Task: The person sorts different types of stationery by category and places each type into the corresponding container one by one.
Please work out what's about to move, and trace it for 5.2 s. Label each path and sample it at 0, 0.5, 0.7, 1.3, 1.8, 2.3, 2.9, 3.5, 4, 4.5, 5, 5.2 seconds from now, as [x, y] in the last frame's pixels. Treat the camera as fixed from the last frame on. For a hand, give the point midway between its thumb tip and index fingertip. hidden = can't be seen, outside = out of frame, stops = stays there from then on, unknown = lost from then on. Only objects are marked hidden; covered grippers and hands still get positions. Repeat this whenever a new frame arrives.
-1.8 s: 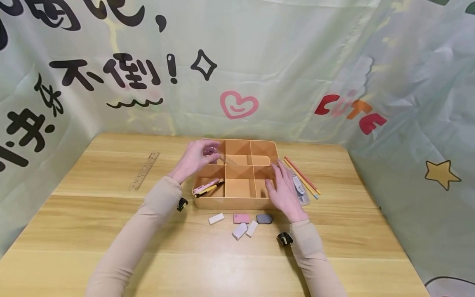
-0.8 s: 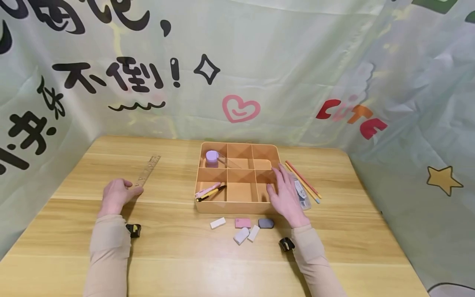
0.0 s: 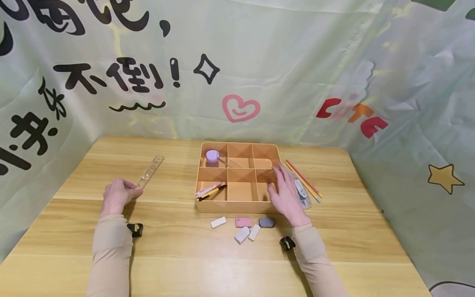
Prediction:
clear patterned ruler: [149, 172] [149, 172] [149, 171] [151, 158] [158, 144] [185, 141] [220, 153] [226, 155] [229, 158] stops
left hand: [139, 191] [141, 192] [140, 189] [145, 171] [150, 154] [174, 147] [207, 148] [218, 146] [221, 149] [225, 151] [210, 153] [206, 162]

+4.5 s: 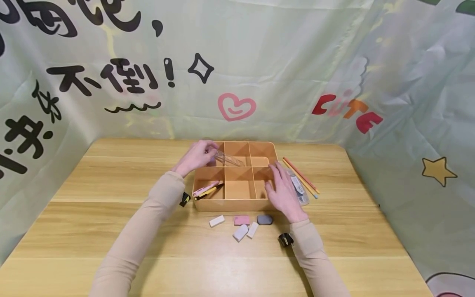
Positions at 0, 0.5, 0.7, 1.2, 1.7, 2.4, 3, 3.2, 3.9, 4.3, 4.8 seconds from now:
red pencil with yellow cap: [301, 176] [301, 176] [301, 176] [301, 176] [301, 176] [301, 176] [301, 176] [301, 176] [297, 174] [299, 169] [298, 150]
left hand: [221, 150] [206, 153] [203, 162] [211, 177] [213, 182] stops
right hand: [273, 174] [272, 174] [272, 174] [272, 173] [272, 173] [272, 171] [299, 159] [304, 161] [310, 178] [310, 175] [310, 152]

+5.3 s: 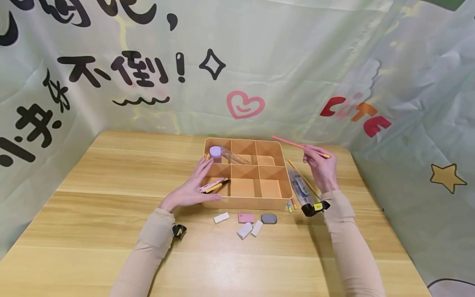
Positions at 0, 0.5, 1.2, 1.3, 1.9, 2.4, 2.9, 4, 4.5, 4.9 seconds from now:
red pencil with yellow cap: [301, 147] [290, 153] [284, 154] [284, 155] [274, 151] stops
yellow pencil with blue cap: [306, 181] [306, 181] [306, 181] [306, 181] [306, 181] [306, 181] [306, 181] [308, 181] [313, 174] [313, 172]
right hand: [309, 147] [297, 149] [287, 151] [287, 151] [294, 157] [315, 176] [318, 180] [315, 187] [319, 184] [320, 182]

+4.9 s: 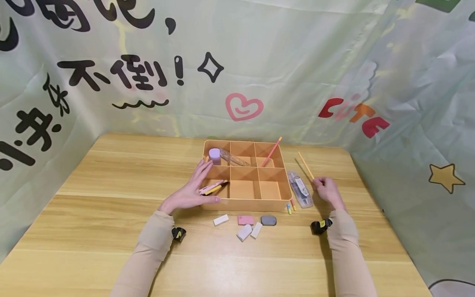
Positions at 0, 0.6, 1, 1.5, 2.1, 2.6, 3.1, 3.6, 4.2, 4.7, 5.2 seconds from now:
yellow pencil with blue cap: [310, 172] [312, 172] [315, 165] [324, 151] [319, 141] [302, 142] [289, 149] [280, 152] [273, 151] stops
right hand: [320, 183] [322, 183] [324, 174] [335, 157] [334, 141] [315, 136] [294, 143] [287, 148] [291, 154] [311, 177] [303, 191]

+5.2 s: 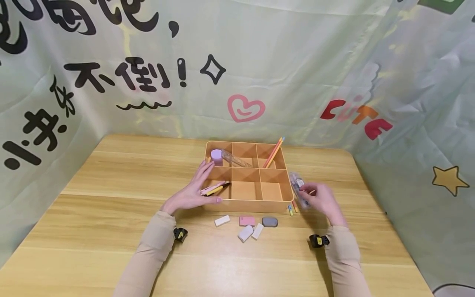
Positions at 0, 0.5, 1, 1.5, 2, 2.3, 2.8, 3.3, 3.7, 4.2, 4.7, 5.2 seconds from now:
red pencil with yellow cap: [295, 205] [295, 205] [295, 205] [295, 205] [294, 201] [294, 200] [293, 190] [295, 181] [299, 174] [304, 162] [305, 155] [311, 155]
right hand: [304, 193] [301, 197] [300, 200] [300, 203] [298, 205] [297, 205] [299, 201] [302, 195] [305, 188] [310, 177] [318, 171] [325, 169]

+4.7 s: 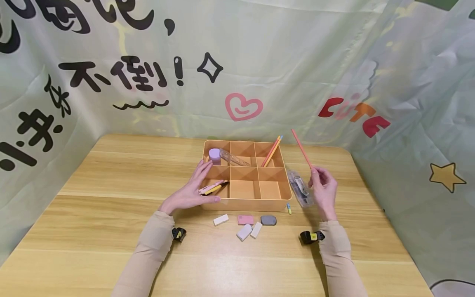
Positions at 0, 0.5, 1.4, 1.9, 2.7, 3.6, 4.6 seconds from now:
red pencil with yellow cap: [304, 153] [309, 154] [310, 158] [304, 151] [286, 147] [274, 151] [274, 151]
right hand: [316, 170] [323, 167] [332, 164] [326, 148] [297, 133] [287, 144] [297, 180]

